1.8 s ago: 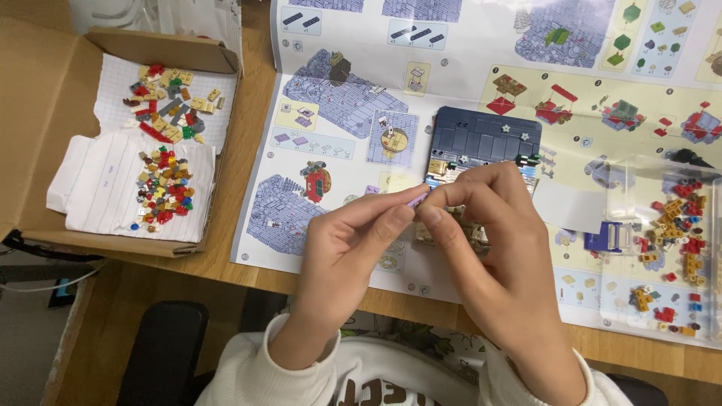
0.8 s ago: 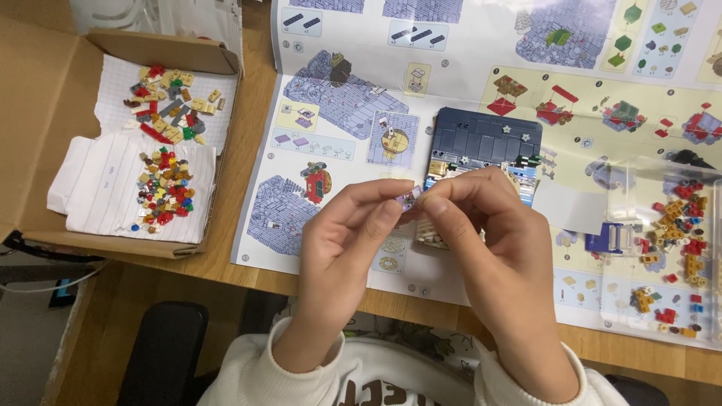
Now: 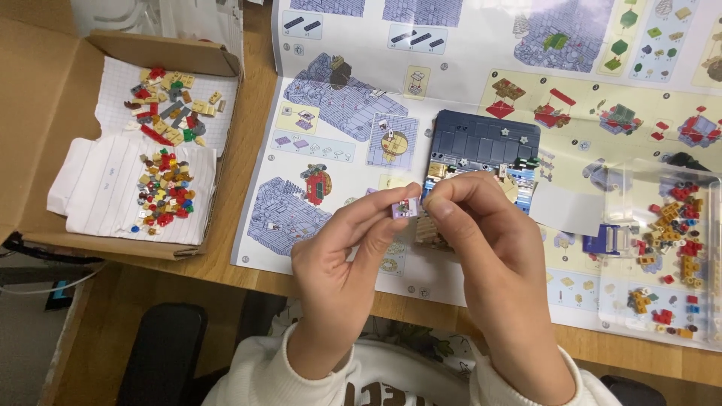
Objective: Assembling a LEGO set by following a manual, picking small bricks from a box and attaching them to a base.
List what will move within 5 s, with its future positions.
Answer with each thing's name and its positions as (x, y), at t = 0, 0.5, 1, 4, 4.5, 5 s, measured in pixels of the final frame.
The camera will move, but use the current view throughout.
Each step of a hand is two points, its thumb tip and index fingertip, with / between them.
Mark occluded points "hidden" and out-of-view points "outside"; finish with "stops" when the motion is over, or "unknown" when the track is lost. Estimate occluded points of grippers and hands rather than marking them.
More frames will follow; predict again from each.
lilac tile with picture sticker: (405, 209) (382, 206) (384, 194) (344, 204) (314, 216) (345, 240)
left hand: (400, 218)/(405, 193) (384, 223)/(378, 194) (383, 217)/(383, 184) (338, 218)/(360, 198) (312, 221)/(333, 201) (338, 234)/(356, 206)
right hand: (440, 203)/(429, 219) (479, 193)/(475, 203) (504, 194)/(496, 208) unknown

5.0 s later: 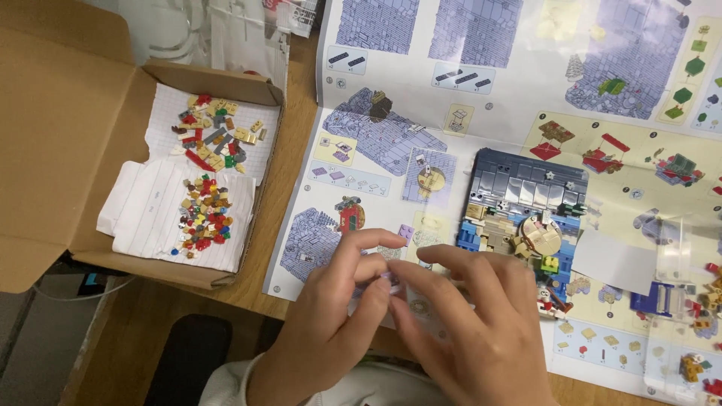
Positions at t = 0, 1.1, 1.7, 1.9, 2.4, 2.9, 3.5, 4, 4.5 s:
lilac tile with picture sticker: (390, 281) (490, 244) (452, 276) (451, 279) (431, 276) (445, 283) (448, 304) (450, 303) (434, 243)
small lilac studded plate: (405, 233) (406, 238) (438, 274) (441, 278) (429, 277) (440, 284) (445, 304) (448, 302) (433, 244)
left hand: (384, 276)/(401, 245) (407, 256)/(408, 229) (426, 287)/(449, 250) (426, 288)/(448, 252) (418, 281)/(418, 241) (429, 300)/(426, 262) (431, 313)/(420, 292) (440, 325)/(419, 284) (430, 260)/(443, 215)
right hand: (398, 289)/(399, 265) (487, 258)/(503, 240) (444, 288)/(463, 264) (444, 288)/(465, 268) (437, 300)/(448, 266) (453, 292)/(454, 282) (456, 309)/(453, 301) (455, 306)/(448, 295) (543, 278)/(553, 229)

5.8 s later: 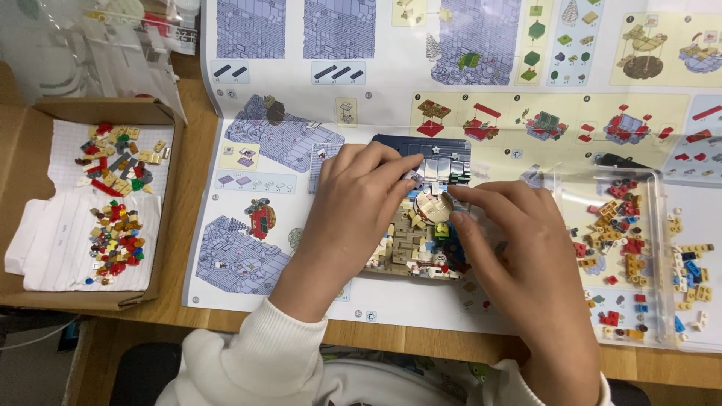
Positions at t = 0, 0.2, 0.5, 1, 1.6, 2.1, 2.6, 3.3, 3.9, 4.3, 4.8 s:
lilac tile with picture sticker: (413, 177) (414, 179) (413, 179) (414, 181) (409, 182) (409, 184) (400, 184) (398, 182) (403, 180) stops
left hand: (413, 186)/(422, 158) (412, 189)/(422, 162) (413, 185)/(421, 167) (410, 186)/(420, 165) (401, 185)/(408, 175) (402, 186)/(406, 175) (381, 187)/(396, 151) (379, 294)/(367, 228) (370, 278)/(366, 231) (368, 279)/(362, 233) (362, 280)/(356, 234)
right hand: (458, 219)/(449, 190) (458, 219)/(449, 193) (456, 220)/(447, 192) (434, 215)/(425, 190) (422, 217)/(422, 198) (420, 212)/(427, 199) (435, 206)/(425, 171) (416, 215)/(408, 177) (406, 186)/(411, 178) (411, 182)/(420, 178) (413, 185)/(418, 178)

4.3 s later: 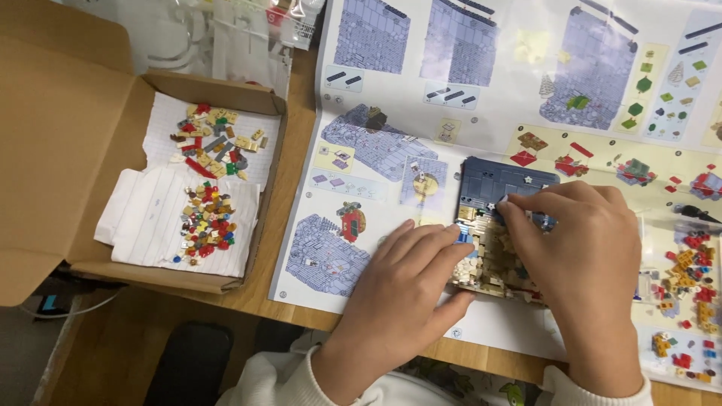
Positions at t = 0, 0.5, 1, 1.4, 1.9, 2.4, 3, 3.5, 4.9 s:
left hand: (468, 293)/(469, 247) (467, 294)/(467, 248) (469, 296)/(467, 250) (468, 296)/(469, 250) (385, 253)/(358, 202) (391, 261)/(355, 199) (376, 273)/(348, 205) (376, 275)/(346, 203) (330, 210)/(338, 204)
right hand: (508, 205)/(515, 202) (511, 208)/(513, 201) (510, 210)/(519, 202) (512, 211)/(516, 202) (519, 214)/(516, 203) (520, 219)/(518, 200) (442, 222)/(405, 176) (420, 237)/(364, 193) (200, 141)/(178, 134)

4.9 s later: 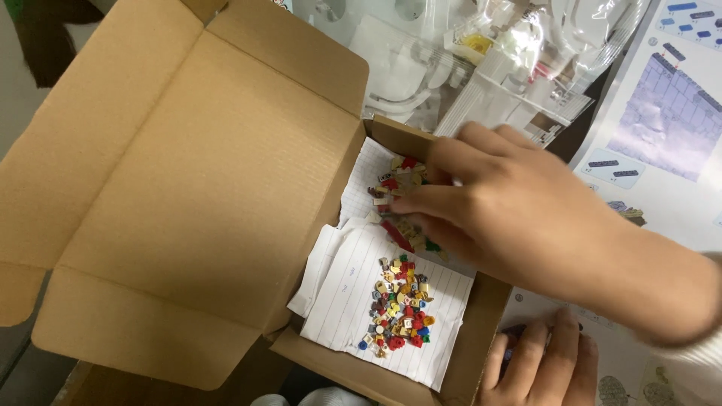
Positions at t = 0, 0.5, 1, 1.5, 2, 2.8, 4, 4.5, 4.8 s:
small white LEGO piece: hidden hidden (393, 199) hidden hidden hidden (616, 337) stops
right hand: (421, 220)/(396, 205) (377, 227)/(364, 208) (407, 204)/(422, 190) (672, 385)/(670, 362) (652, 368)/(663, 352) outside outside unknown

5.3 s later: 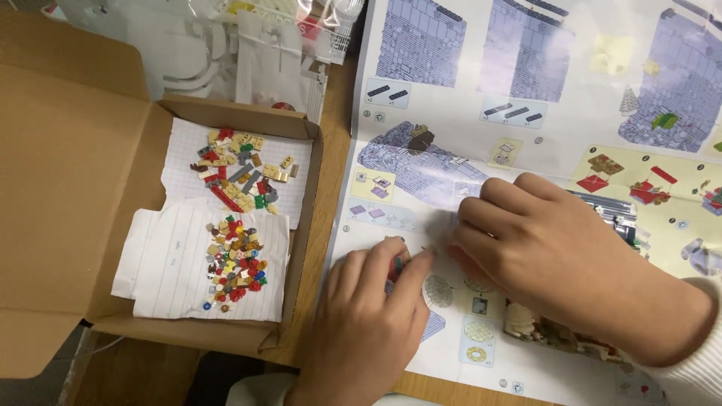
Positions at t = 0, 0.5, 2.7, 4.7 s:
left hand: (407, 281)/(426, 256) (413, 281)/(411, 263) (386, 270)/(390, 225) (386, 296)/(395, 262)
right hand: (451, 247)/(479, 240) (465, 248)/(478, 242) outside (324, 227)/(330, 212)

